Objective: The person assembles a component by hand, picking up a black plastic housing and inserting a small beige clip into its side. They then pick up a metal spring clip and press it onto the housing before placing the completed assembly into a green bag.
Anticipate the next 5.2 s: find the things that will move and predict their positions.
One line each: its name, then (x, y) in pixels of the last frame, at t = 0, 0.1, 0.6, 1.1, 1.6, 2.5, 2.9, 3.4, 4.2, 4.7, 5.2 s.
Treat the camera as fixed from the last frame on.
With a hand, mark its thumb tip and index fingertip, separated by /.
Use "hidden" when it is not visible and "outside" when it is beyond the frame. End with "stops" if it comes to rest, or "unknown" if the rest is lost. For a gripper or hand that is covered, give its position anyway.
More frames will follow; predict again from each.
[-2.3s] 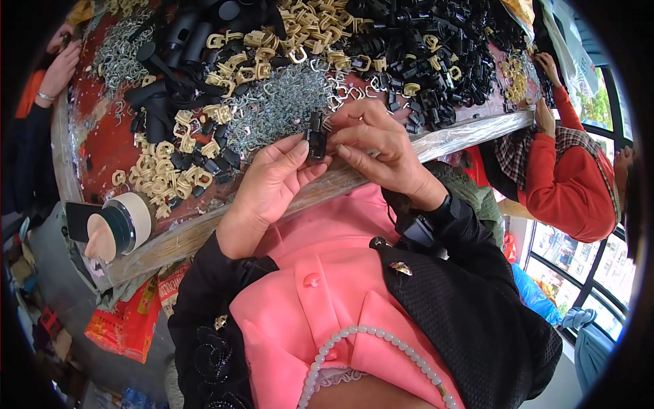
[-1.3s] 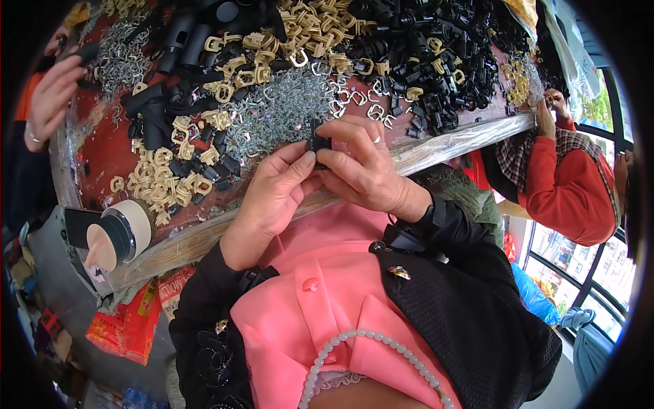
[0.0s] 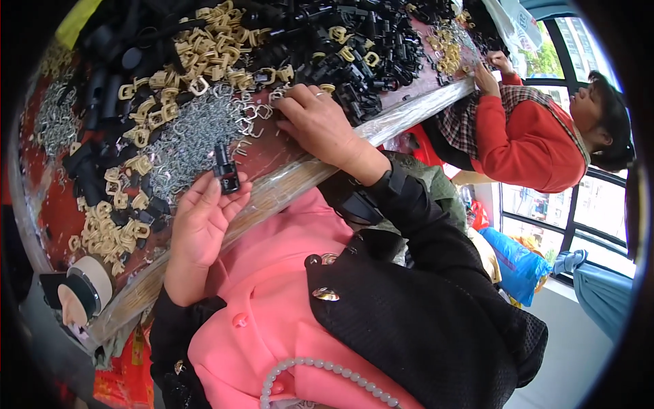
black plastic housing: (226, 169) (230, 166) (232, 162) (224, 166) (228, 165) (225, 162) (230, 162) (236, 165) (239, 173) (250, 169) (240, 161)
metal spring clip: hidden hidden hidden hidden hidden (247, 147) (246, 154) (241, 164) hidden hidden hidden
left hand: (214, 181)/(229, 168) (216, 179)/(231, 168) (226, 175)/(237, 167) (218, 177)/(229, 170) (215, 176)/(225, 163) (216, 176)/(228, 162) (221, 176)/(232, 163) (226, 176)/(239, 165) (229, 184)/(242, 174) (237, 181)/(247, 174) (233, 175)/(243, 168)
right hand: (286, 115)/(285, 105) (287, 116)/(286, 108) (294, 111)/(297, 104) (277, 119)/(281, 110) (256, 182)/(255, 171) (259, 152)/(260, 152) (252, 152)/(254, 158) (251, 174)/(251, 165) (262, 180)/(268, 164) (326, 108)/(326, 92) (305, 116)/(310, 103)

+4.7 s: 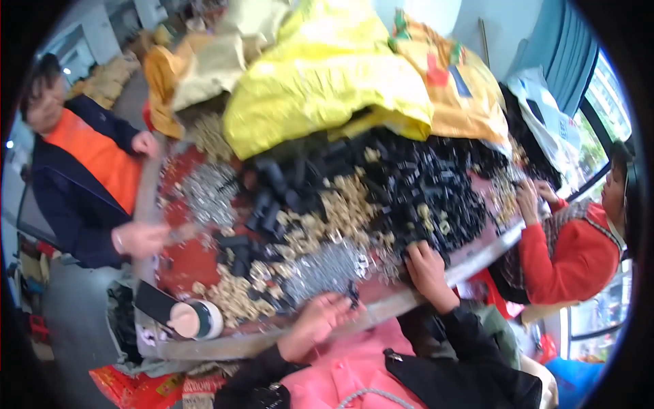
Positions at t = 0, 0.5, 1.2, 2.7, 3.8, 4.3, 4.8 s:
left hand: (344, 300)/(350, 297) (341, 296)/(348, 293) (344, 293)/(351, 287) stops
right hand: (409, 260)/(410, 249) (394, 265)/(399, 256) (405, 254)/(409, 250) (400, 258)/(404, 251) (397, 261)/(400, 254) stops

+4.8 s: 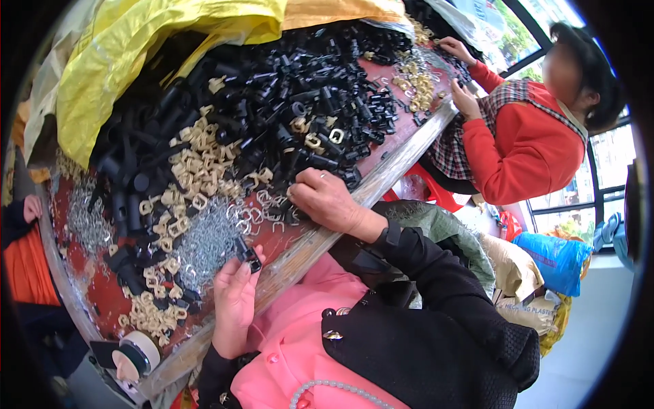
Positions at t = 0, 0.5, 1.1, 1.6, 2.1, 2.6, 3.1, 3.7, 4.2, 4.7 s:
black plastic housing: (247, 255) (249, 256) (243, 265) (244, 271) (239, 271) (239, 274) (240, 270) (238, 275) hidden hidden
small beige clip: hidden (291, 193) (255, 254) (247, 283) (241, 280) (242, 280) (243, 276) (240, 280) hidden hidden
left hand: (246, 266)/(250, 250) (249, 265)/(254, 250) (242, 275)/(247, 262) (239, 284)/(243, 270) (240, 281)/(245, 269) (233, 279)/(245, 274) (234, 276)/(244, 266) (232, 281)/(245, 273) unknown
right hand: (297, 199)/(299, 195) (300, 196)/(298, 190) (264, 254)/(264, 251) (251, 282)/(253, 276) (248, 280)/(251, 273) (282, 227)/(282, 218) (289, 193)/(289, 190) (278, 205)/(275, 201) (284, 199)/(280, 190) (292, 196)/(288, 188)

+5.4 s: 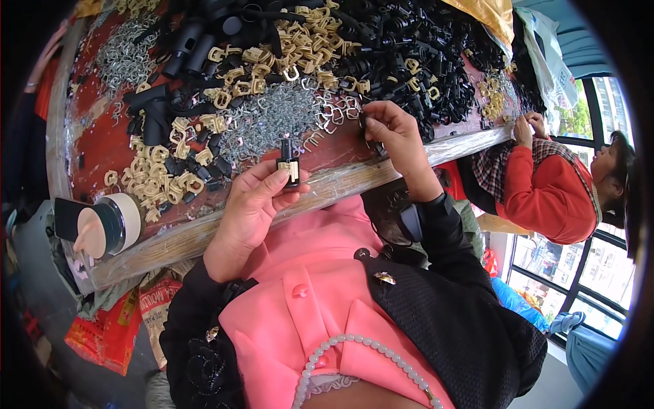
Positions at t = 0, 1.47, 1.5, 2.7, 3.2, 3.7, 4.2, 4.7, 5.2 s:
black plastic housing: hidden (284, 171) (288, 171) (289, 172) (272, 177) (265, 169) (283, 176) (293, 182) (295, 179)
small beige clip: hidden hidden hidden (286, 179) (268, 182) (259, 175) (277, 178) (288, 181) (290, 177)
small black plastic insert: (363, 122) (290, 168) (294, 167) hidden hidden hidden hidden hidden hidden
black plastic tube sleeve: hidden hidden hidden hidden hidden (386, 55) (317, 172) (319, 181) (321, 179)
right hand: (367, 121)/(365, 110) (292, 186)/(297, 163) (292, 189)/(297, 165) (316, 37)/(311, 20) (296, 15)/outside (393, 56)/(401, 38) (311, 169)/(302, 165) (313, 175)/(307, 169) (310, 160)/(302, 165)

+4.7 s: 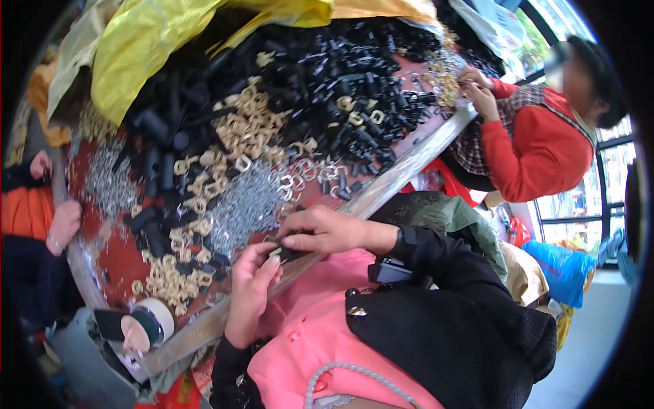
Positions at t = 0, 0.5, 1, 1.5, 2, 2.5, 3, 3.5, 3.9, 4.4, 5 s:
black plastic housing: (279, 253) (279, 250) (283, 244) (278, 254) (279, 252) (279, 246) (274, 245) (267, 240) (268, 235) stops
small beige clip: (275, 254) (275, 250) (278, 244) (274, 255) (276, 254) (277, 245) (272, 245) (263, 239) (264, 234) (259, 233) hidden
black plastic tube sleeve: (297, 246) (298, 244) (300, 240) (297, 250) (294, 251) (294, 243) (292, 240) (289, 248) (291, 242) (286, 242) (284, 242)
left hand: (275, 257)/(276, 246) (276, 253)/(276, 242) (276, 251)/(277, 239) (276, 255)/(275, 244) (280, 251)/(280, 239) (278, 245)/(280, 235) (287, 252)/(272, 224) (279, 251)/(257, 217) (279, 245)/(259, 216) (275, 246)/(258, 217) (270, 244)/(257, 217)
right hand: (289, 245)/(285, 239) (282, 233)/(280, 237) (285, 228)/(278, 226) (286, 237)/(287, 235) (290, 245)/(289, 237) (282, 226)/(274, 221) (283, 217)/(275, 216) (302, 257)/(256, 222) (300, 237)/(257, 218) (295, 232)/(254, 217) (290, 228)/(255, 218)

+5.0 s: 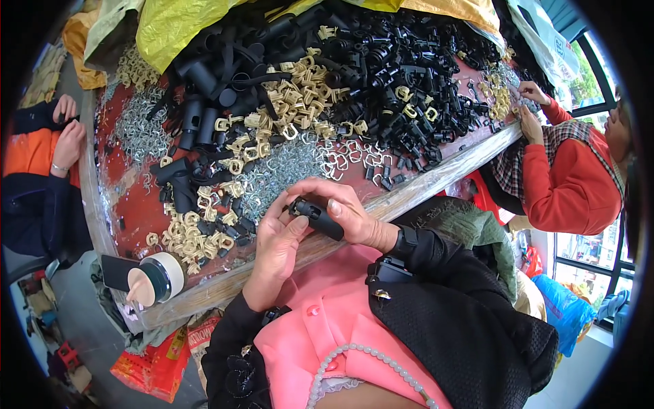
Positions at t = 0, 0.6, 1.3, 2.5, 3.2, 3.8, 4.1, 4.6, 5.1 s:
black plastic tube sleeve: (320, 220) (317, 218) (333, 230) (480, 247) (498, 260) hidden hidden hidden hidden
black plastic housing: hidden hidden hidden hidden hidden hidden (396, 125) (304, 208) (290, 209)
left hand: (305, 219)/(295, 189) (309, 217)/(293, 186) (336, 250)/(302, 192) (358, 264)/(369, 227) outside outside (305, 275)/(322, 251) (309, 223)/(306, 200) (293, 221)/(297, 200)
right hand: (332, 208)/(294, 190) (328, 228)/(296, 189) (323, 253)/(310, 198) (460, 245)/(472, 238) (485, 255)/(493, 252) (416, 152)/(414, 134) (396, 128)/(397, 113) (331, 193)/(327, 179) (344, 136)/(343, 129)

